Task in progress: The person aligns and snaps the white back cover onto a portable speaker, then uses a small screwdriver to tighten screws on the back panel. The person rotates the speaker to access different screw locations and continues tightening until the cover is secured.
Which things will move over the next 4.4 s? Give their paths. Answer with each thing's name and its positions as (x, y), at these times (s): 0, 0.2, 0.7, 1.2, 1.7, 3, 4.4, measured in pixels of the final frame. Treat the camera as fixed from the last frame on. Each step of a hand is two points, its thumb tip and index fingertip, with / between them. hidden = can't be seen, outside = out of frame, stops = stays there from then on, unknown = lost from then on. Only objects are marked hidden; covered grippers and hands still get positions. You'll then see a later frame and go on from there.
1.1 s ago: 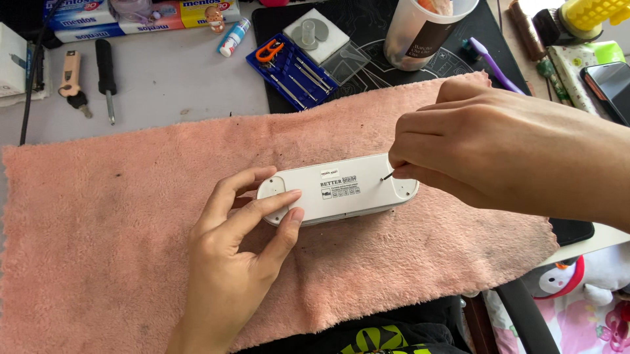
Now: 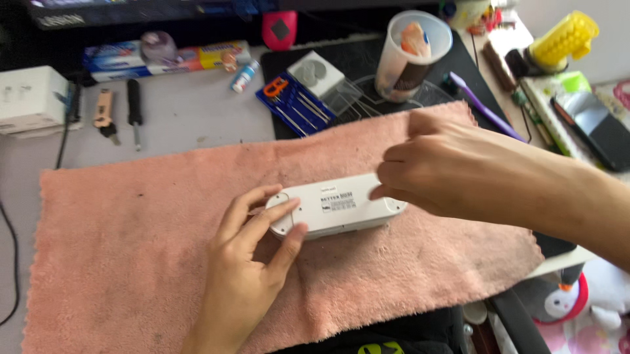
white portable speaker: (337, 206) (331, 208) (324, 208) stops
left hand: (304, 229)/(296, 199) (306, 238)/(282, 183) (302, 236)/(278, 177) (299, 239)/(272, 176) (303, 242)/(280, 179) (305, 240)/(285, 187) (310, 247)/(286, 186)
right hand: (375, 204)/(415, 195) (416, 154)/(414, 145) (372, 135)/(374, 127) (314, 71)/(304, 63) (320, 80)/(318, 79) (312, 111)/(319, 111) (315, 81)/(309, 82)

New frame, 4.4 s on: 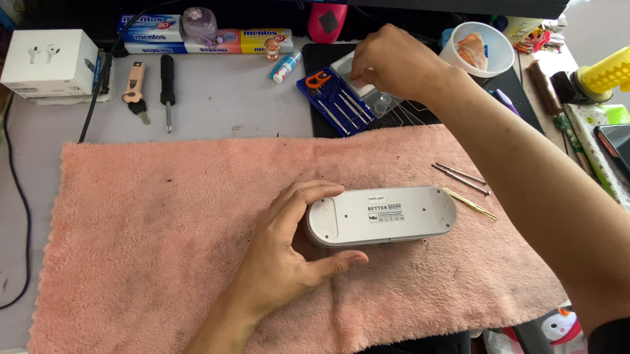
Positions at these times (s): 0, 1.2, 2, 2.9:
gray rubber foot pad: hidden (322, 222) (321, 211) (327, 205)
left hand: (364, 261)/(342, 192) (322, 234)/(331, 192) (329, 239)/(329, 191) (336, 233)/(333, 189)
right hand: (359, 80)/(353, 80) (340, 233)/(339, 230) (403, 209)/(407, 205) (418, 211)/(424, 208)

